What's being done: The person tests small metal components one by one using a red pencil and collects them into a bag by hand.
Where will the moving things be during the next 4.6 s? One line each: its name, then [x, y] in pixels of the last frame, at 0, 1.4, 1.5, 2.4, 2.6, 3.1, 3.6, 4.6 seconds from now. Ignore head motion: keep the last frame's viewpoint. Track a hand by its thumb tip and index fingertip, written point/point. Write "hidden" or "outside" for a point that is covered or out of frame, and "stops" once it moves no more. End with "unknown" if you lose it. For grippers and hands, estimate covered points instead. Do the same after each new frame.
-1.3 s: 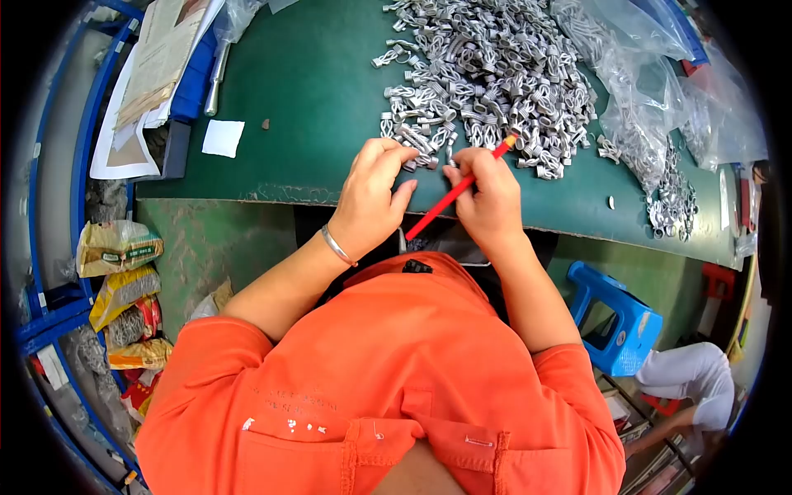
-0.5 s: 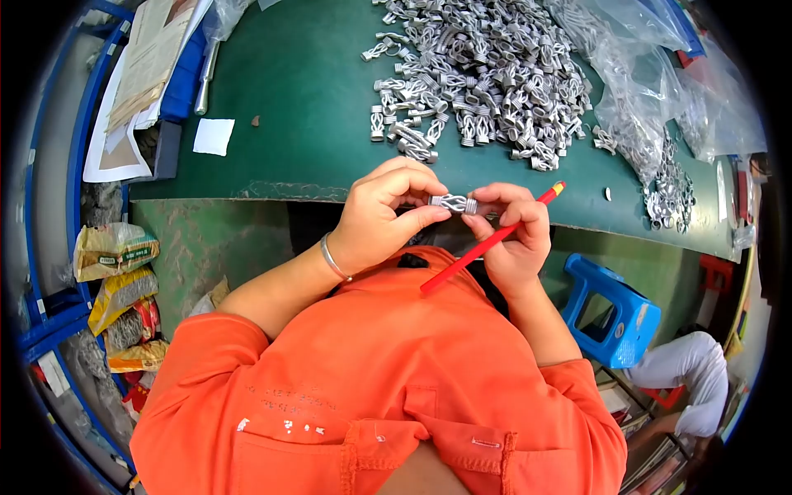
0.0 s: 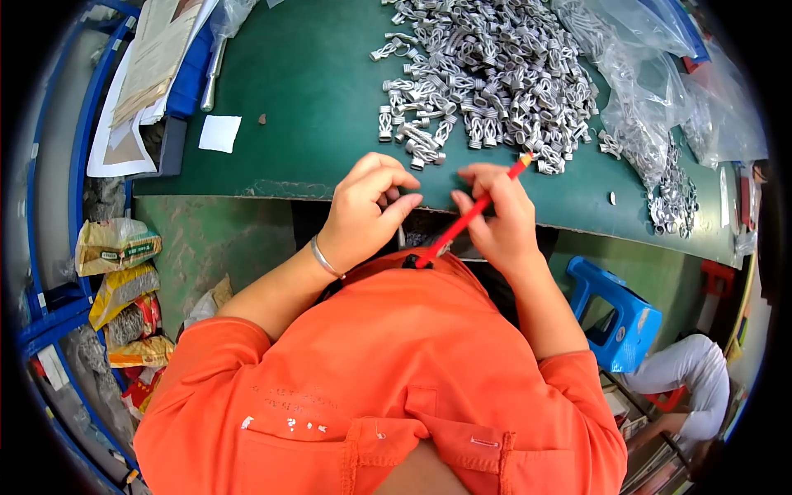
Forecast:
red pencil: [474, 212] [470, 220] [458, 191] [483, 228] [481, 230] [486, 233] [578, 169] [461, 138]
small metal component: hidden hidden hidden [440, 186] [443, 193] [447, 196] [565, 119] hidden
left hand: [414, 200]/[413, 188] [417, 220]/[421, 209] [414, 211]/[419, 204] [418, 193]/[419, 170] [423, 202]/[424, 179] [425, 197]/[430, 180] [417, 165]/[414, 157] [400, 161]/[399, 149]
right hand: [461, 198]/[476, 188] [454, 208]/[474, 202] [444, 177]/[459, 168] [463, 190]/[484, 185] [457, 198]/[482, 196] [447, 211]/[494, 205] [553, 126]/[593, 143] [453, 117]/[452, 108]

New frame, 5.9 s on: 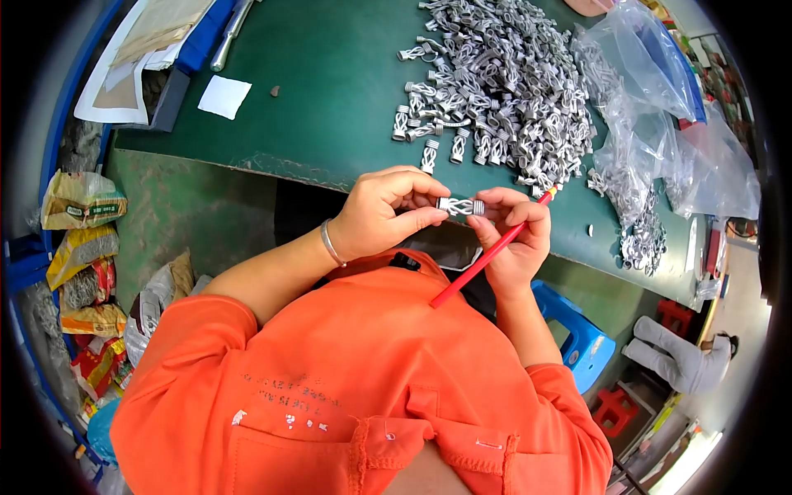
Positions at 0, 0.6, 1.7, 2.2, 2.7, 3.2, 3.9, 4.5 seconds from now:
red pencil: [494, 249] [492, 265] [482, 239] [491, 218] [499, 255] [514, 259] [492, 269] [475, 209]
small metal component: [459, 207] [457, 216] [437, 234] hidden hidden hidden hidden hidden
small metal component: [459, 146] [459, 146] [459, 146] [467, 165] [459, 214] [461, 209] [461, 232] hidden
small metal component: [429, 156] [429, 156] [429, 156] [429, 156] [429, 156] [429, 156] [429, 156] [437, 174]
left hand: [435, 214]/[442, 195] [435, 221]/[436, 205] [427, 237]/[431, 229] [425, 207]/[430, 177] [451, 219]/[459, 199] [440, 195]/[442, 197] [436, 221]/[441, 213] [413, 184]/[413, 160]
right hand: [471, 219]/[506, 218] [469, 235]/[501, 237] [470, 213]/[489, 223] [487, 172]/[505, 185] [477, 216]/[495, 216] [496, 212]/[508, 216] [466, 239]/[498, 239] [461, 167]/[482, 174]

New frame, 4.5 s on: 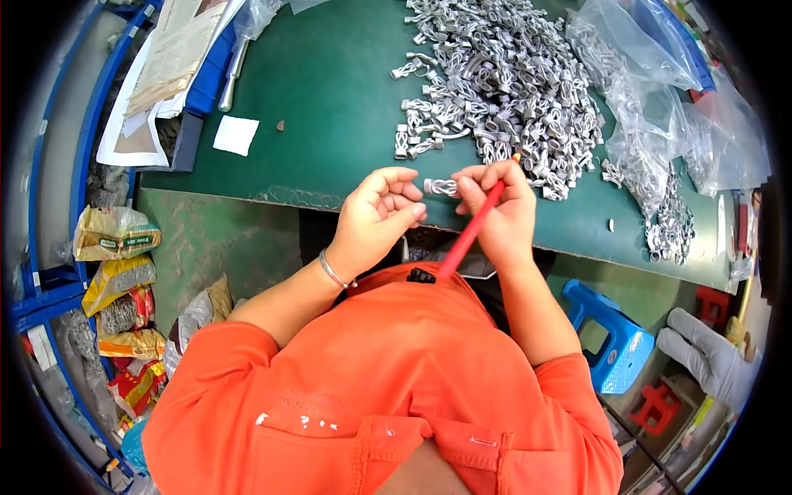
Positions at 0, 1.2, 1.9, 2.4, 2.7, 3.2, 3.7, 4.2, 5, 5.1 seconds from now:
red pencil: [479, 219] [501, 257] [473, 164] [466, 168] [489, 177] [499, 221] [504, 240] [499, 224] [550, 139] [506, 162]
small metal component: [442, 187] [464, 226] hidden hidden hidden hidden hidden hidden hidden hidden
small metal component: hidden hidden hidden hidden [456, 161] [471, 194] [468, 202] [471, 194] hidden hidden
left hand: [415, 200]/[413, 177] [440, 237]/[448, 219] [423, 168]/[418, 144] [433, 184]/[428, 163] [435, 187]/[428, 162] [465, 203]/[464, 176] [452, 197]/[461, 189] [451, 206]/[447, 201] [430, 180]/[428, 168] [429, 178]/[430, 163]
right hand: [460, 179]/[482, 183] [476, 235]/[507, 234] [477, 145]/[476, 142] [467, 145]/[465, 139] [480, 163]/[485, 158] [473, 202]/[503, 193] [472, 219]/[512, 215] [480, 203]/[506, 197] [538, 117]/[548, 114] [498, 149]/[508, 141]

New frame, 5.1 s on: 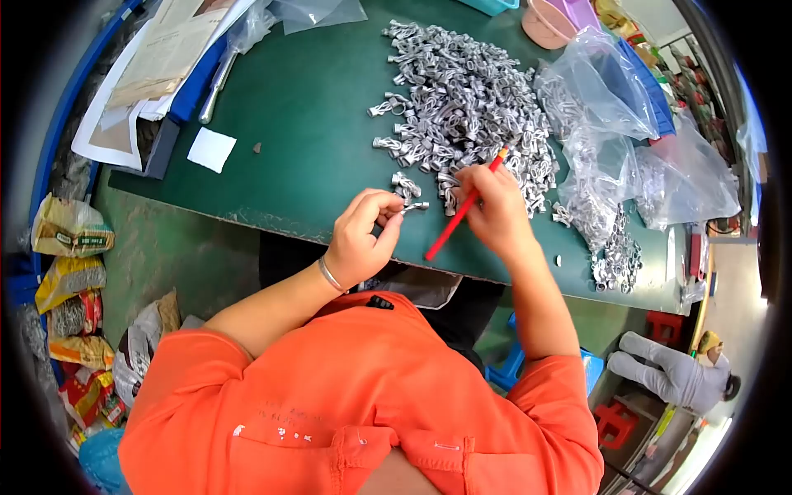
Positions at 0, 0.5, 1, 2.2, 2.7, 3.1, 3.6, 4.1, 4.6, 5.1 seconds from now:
red pencil: [467, 204] [471, 205] [460, 275] [638, 119] [421, 214] [445, 255] [458, 277] [459, 293] [455, 275] [456, 283]
small metal component: hidden [455, 175] [422, 241] [640, 87] hidden hidden hidden hidden hidden hidden
small metal component: hidden hidden hidden hidden hidden [411, 220] [430, 245] [429, 269] hidden hidden
small metal component: [416, 207] [416, 207] [416, 207] [416, 207] [416, 207] [416, 207] [416, 207] [416, 207] [420, 220] [435, 249]
left hand: [396, 214]/[398, 202] [397, 218]/[399, 203] [414, 251]/[416, 232] [386, 206]/[387, 191] [379, 196]/[382, 172] [397, 222]/[401, 205] [408, 251]/[414, 235] [407, 267]/[410, 250] [407, 220]/[410, 208] [418, 252]/[418, 234]
right hand: [460, 192]/[470, 185] [458, 178]/[474, 184] [446, 241]/[464, 242] [643, 95]/[657, 113] [415, 195]/[427, 191] [419, 234]/[447, 235] [434, 256]/[471, 254] [429, 277]/[468, 273] [445, 248]/[465, 256] [443, 260]/[468, 259]

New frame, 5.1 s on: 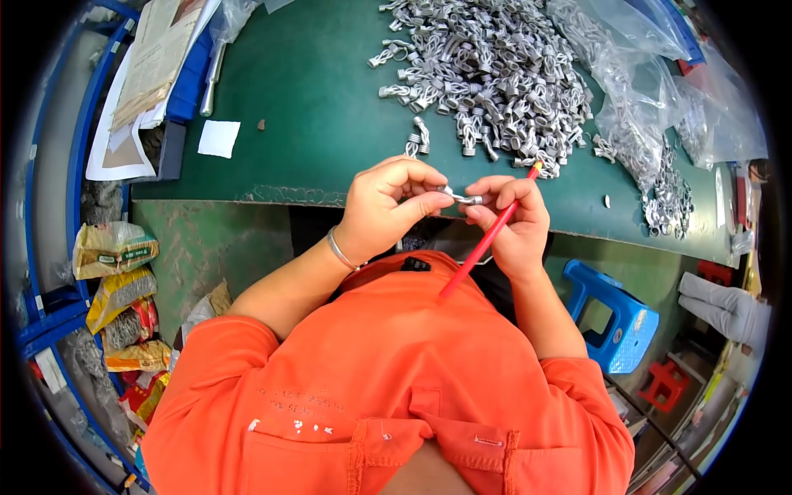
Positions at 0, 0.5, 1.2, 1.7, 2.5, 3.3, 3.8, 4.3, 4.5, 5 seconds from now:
red pencil: [490, 233] [501, 246] [468, 234] [480, 221] [485, 233] [484, 224] [479, 217] [491, 237] [487, 250] [504, 233]
small metal component: [462, 197] [463, 213] hidden hidden hidden hidden hidden hidden hidden hidden
small metal component: [412, 146] [412, 146] [405, 146] [443, 186] [450, 196] hidden hidden hidden hidden hidden
small metal component: [422, 134] [422, 134] [422, 134] [422, 134] [422, 134] [422, 148] [448, 169] [462, 204] [462, 228] hidden
left hand: [441, 202]/[439, 181] [432, 206]/[442, 200] [402, 165]/[401, 154] [415, 176]/[423, 171] [429, 211]/[430, 192] [414, 151]/[423, 134] [432, 183]/[433, 154] [437, 212]/[444, 195] [436, 226]/[446, 221] [459, 148]/[454, 135]
right hand: [472, 208]/[501, 204] [468, 226]/[513, 212] [453, 211]/[474, 211] [467, 185]/[488, 183] [463, 206]/[500, 200] [463, 198]/[489, 202] [462, 187]/[484, 185] [469, 218]/[504, 205] [465, 232]/[492, 230] [488, 207]/[508, 212]

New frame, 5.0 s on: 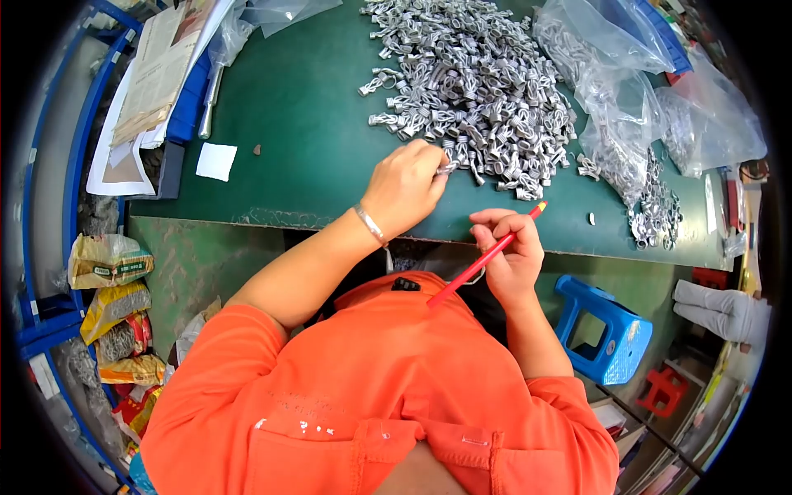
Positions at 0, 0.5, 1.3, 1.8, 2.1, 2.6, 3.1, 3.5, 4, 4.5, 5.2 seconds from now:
red pencil: [488, 255] [477, 247] [489, 212] [496, 248] [474, 255] [483, 269] [450, 193] [489, 237] [489, 259] [464, 191] [475, 247]
small metal component: [447, 167] [457, 216] hidden hidden hidden hidden hidden hidden hidden hidden hidden
small metal component: hidden [476, 170] [476, 170] [456, 205] [447, 227] [445, 243] hidden hidden hidden hidden hidden
small metal component: hidden [445, 158] [445, 158] [445, 158] [445, 158] [445, 158] [443, 158] [438, 196] [446, 225] hidden hidden
small metal component: hidden hidden hidden hidden hidden hidden hidden [455, 155] [455, 155] [455, 156] [434, 218]
left hand: [444, 174]/[440, 162] [448, 227]/[449, 200] [421, 255]/[426, 247] [430, 226]/[435, 202] [434, 239]/[440, 211] [426, 246]/[428, 236] [413, 232]/[415, 229] [420, 216]/[421, 191] [429, 238]/[430, 216] [419, 253]/[422, 238] [420, 231]/[424, 210]
right hand: [471, 231]/[491, 235] [464, 224]/[487, 217] [482, 193]/[497, 193] [472, 215]/[495, 211] [450, 237]/[477, 240] [453, 254]/[486, 250] [438, 179]/[450, 168] [461, 198]/[483, 199] [460, 236]/[494, 239] [457, 172]/[461, 164] [450, 226]/[481, 214]

